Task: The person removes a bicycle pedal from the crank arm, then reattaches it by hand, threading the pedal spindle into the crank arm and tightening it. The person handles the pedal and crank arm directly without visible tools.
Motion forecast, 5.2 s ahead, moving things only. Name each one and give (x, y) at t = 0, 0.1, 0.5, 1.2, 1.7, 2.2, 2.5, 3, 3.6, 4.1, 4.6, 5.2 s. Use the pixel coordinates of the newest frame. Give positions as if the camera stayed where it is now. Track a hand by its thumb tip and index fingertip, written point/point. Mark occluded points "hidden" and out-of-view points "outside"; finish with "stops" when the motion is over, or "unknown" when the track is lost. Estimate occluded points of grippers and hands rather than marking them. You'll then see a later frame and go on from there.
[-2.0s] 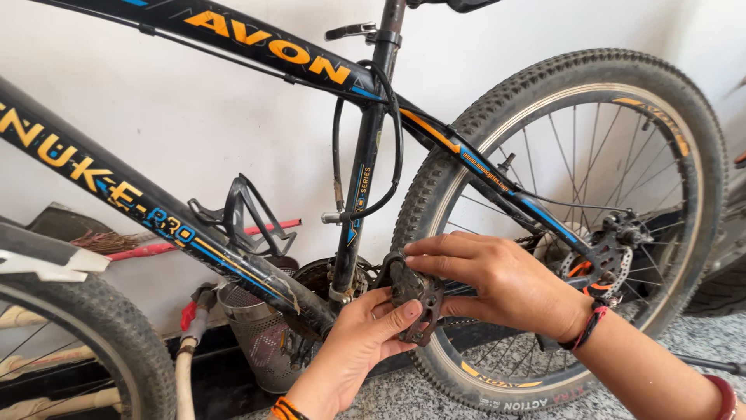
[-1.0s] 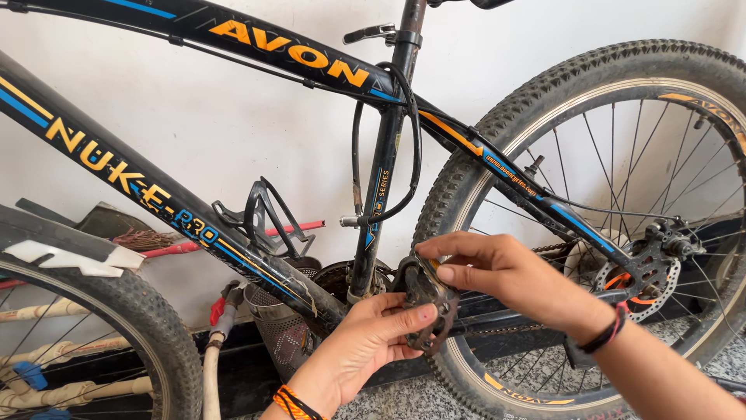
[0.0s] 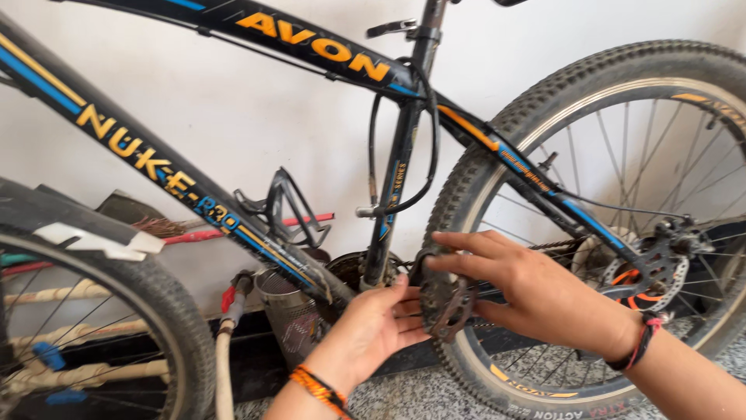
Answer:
left hand: (402, 275)/(427, 292) (411, 280)/(428, 290) (412, 264)/(449, 288) (424, 260)/(446, 285) (425, 261)/(436, 288) (431, 266)/(432, 299) (427, 262)/(436, 295) (420, 262)/(431, 290) (415, 263)/(434, 289) (423, 268)/(426, 300) (429, 269)/(415, 300) (397, 310)/(410, 286)
right hand: (482, 306)/(435, 260) (482, 312)/(438, 270) (479, 312)/(434, 269) (449, 267)/(440, 249) (452, 268)/(439, 238) (452, 267)/(444, 238) (448, 263)/(442, 236) (449, 266)/(440, 239) (433, 262)/(439, 239) (442, 323)/(429, 240) (449, 324)/(446, 260) (467, 332)/(445, 244)

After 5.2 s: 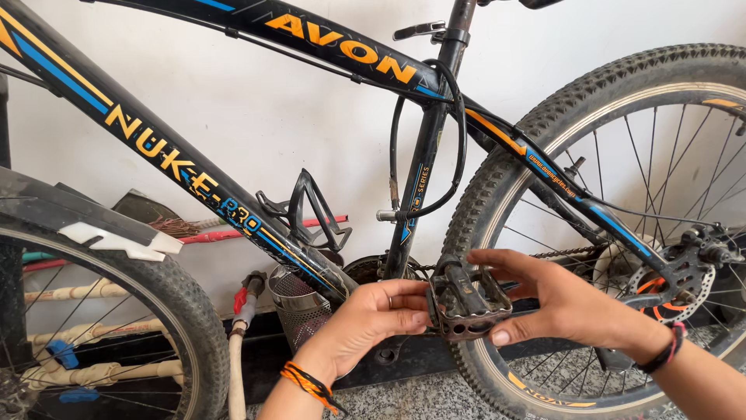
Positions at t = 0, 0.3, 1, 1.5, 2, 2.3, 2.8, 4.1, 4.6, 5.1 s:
left hand: (422, 315)/(433, 291) (419, 301)/(430, 290) (412, 285)/(425, 282) (416, 278)/(427, 278) (419, 273)/(426, 279) (412, 272)/(428, 286) (393, 266)/(399, 276) (393, 229)/(433, 268) (432, 277)/(435, 293) (429, 281)/(436, 282)
right hand: (496, 339)/(470, 249) (466, 321)/(439, 251) (451, 319)/(436, 248) (453, 320)/(442, 277) (456, 324)/(442, 277) (459, 357)/(441, 253) (526, 261)/(510, 274) (497, 305)/(464, 276) (493, 345)/(473, 283) (492, 349)/(469, 272)

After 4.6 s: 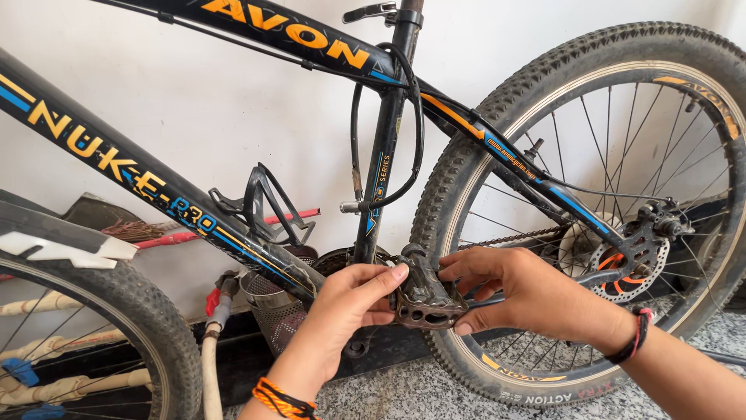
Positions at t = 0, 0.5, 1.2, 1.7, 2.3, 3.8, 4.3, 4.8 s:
left hand: (395, 268)/(401, 283) (393, 272)/(402, 272) (390, 269)/(397, 271) (385, 268)/(396, 270) (389, 260)/(396, 271) (387, 256)/(404, 263) (403, 279)/(406, 284) (394, 290)/(393, 287)
right hand: (458, 332)/(438, 271) (458, 336)/(434, 260) (478, 295)/(438, 244) (465, 282)/(434, 252) (437, 326)/(415, 265) (440, 334)/(400, 262) (432, 338)/(398, 259) (424, 340)/(401, 266)

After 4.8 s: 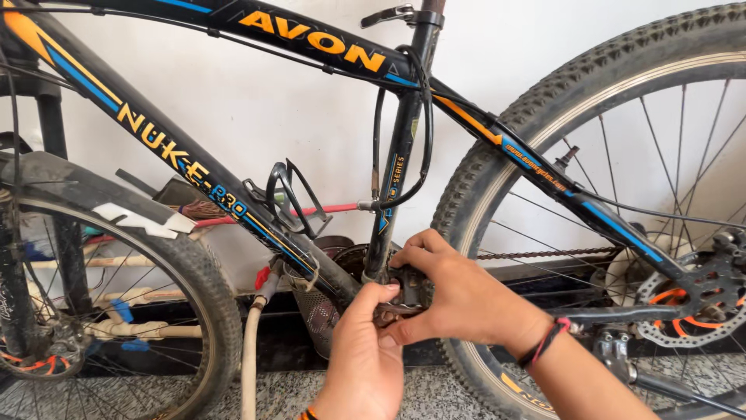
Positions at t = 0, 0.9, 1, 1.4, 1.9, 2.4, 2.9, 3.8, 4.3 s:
dark bicycle pedal with orange reflectors: (407, 293) (411, 291) (408, 291) (416, 291) (399, 283) (397, 283) (364, 291) (408, 301) (373, 307)
left hand: (387, 288)/(389, 286) (395, 279)/(395, 274) (394, 284)/(397, 274) (392, 285)/(397, 276) (406, 288)/(409, 270) (404, 288)/(403, 266) (333, 251)/(347, 253) (417, 373)/(407, 246) (356, 311)/(367, 268)
right hand: (399, 339)/(396, 267) (391, 337)/(395, 262) (394, 335)/(395, 258) (404, 344)/(403, 255) (395, 334)/(395, 264) (396, 333)/(396, 266) (424, 314)/(426, 239) (414, 376)/(423, 260) (389, 333)/(381, 294)

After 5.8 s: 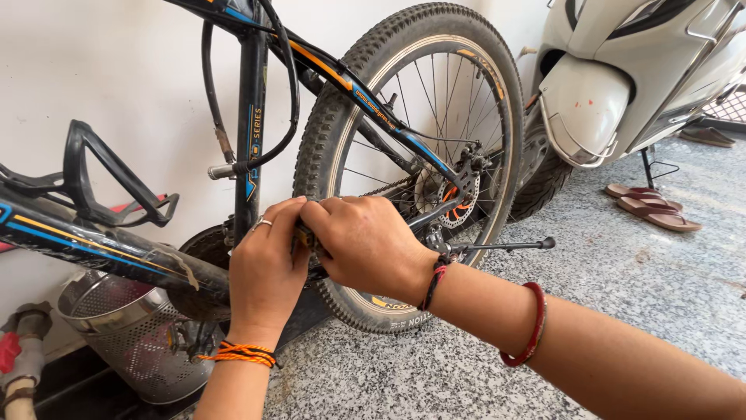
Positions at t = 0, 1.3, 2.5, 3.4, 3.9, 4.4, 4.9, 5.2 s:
dark bicycle pedal with orange reflectors: (310, 238) (327, 242) (322, 245) (324, 239) stops
left hand: (301, 235)/(302, 203) (302, 243)/(303, 204) (252, 235)/(274, 248) (273, 238)/(331, 228) (274, 218)/(319, 216) (286, 204)/(323, 223) (277, 206)/(330, 218) (276, 209)/(321, 213)
right hand: (318, 249)/(318, 226) (356, 277)/(333, 232) (353, 277)/(330, 236) (318, 281)/(347, 212) (322, 260)/(318, 220) (319, 251)/(317, 220) (361, 277)/(332, 208) (333, 240)/(301, 188)

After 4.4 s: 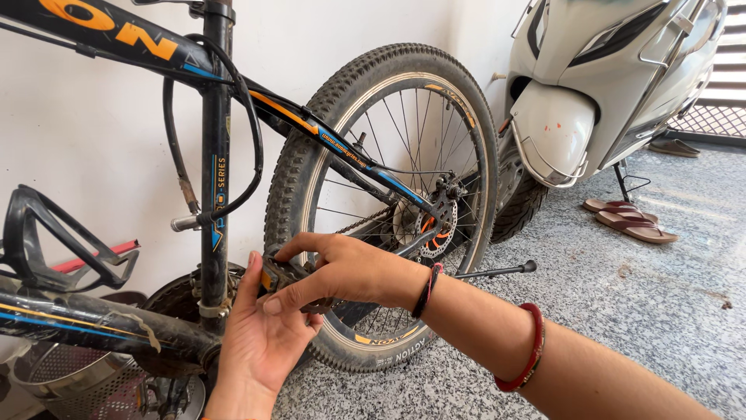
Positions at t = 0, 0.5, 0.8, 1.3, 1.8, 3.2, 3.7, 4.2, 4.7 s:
left hand: (250, 253)/(291, 268) (239, 256)/(298, 262) (239, 259)/(288, 258) (236, 261)/(279, 249) (245, 277)/(280, 254) (248, 263)/(296, 259) (241, 265)/(262, 285) (250, 281)/(268, 286) (260, 288)/(267, 290)
right hand: (278, 307)/(282, 267) (322, 332)/(298, 253) (290, 296)/(257, 242) (271, 287)/(235, 240) (271, 292)/(242, 239) (324, 346)/(286, 258) (294, 303)/(288, 311) (299, 329)/(303, 284) (283, 317)/(297, 265)

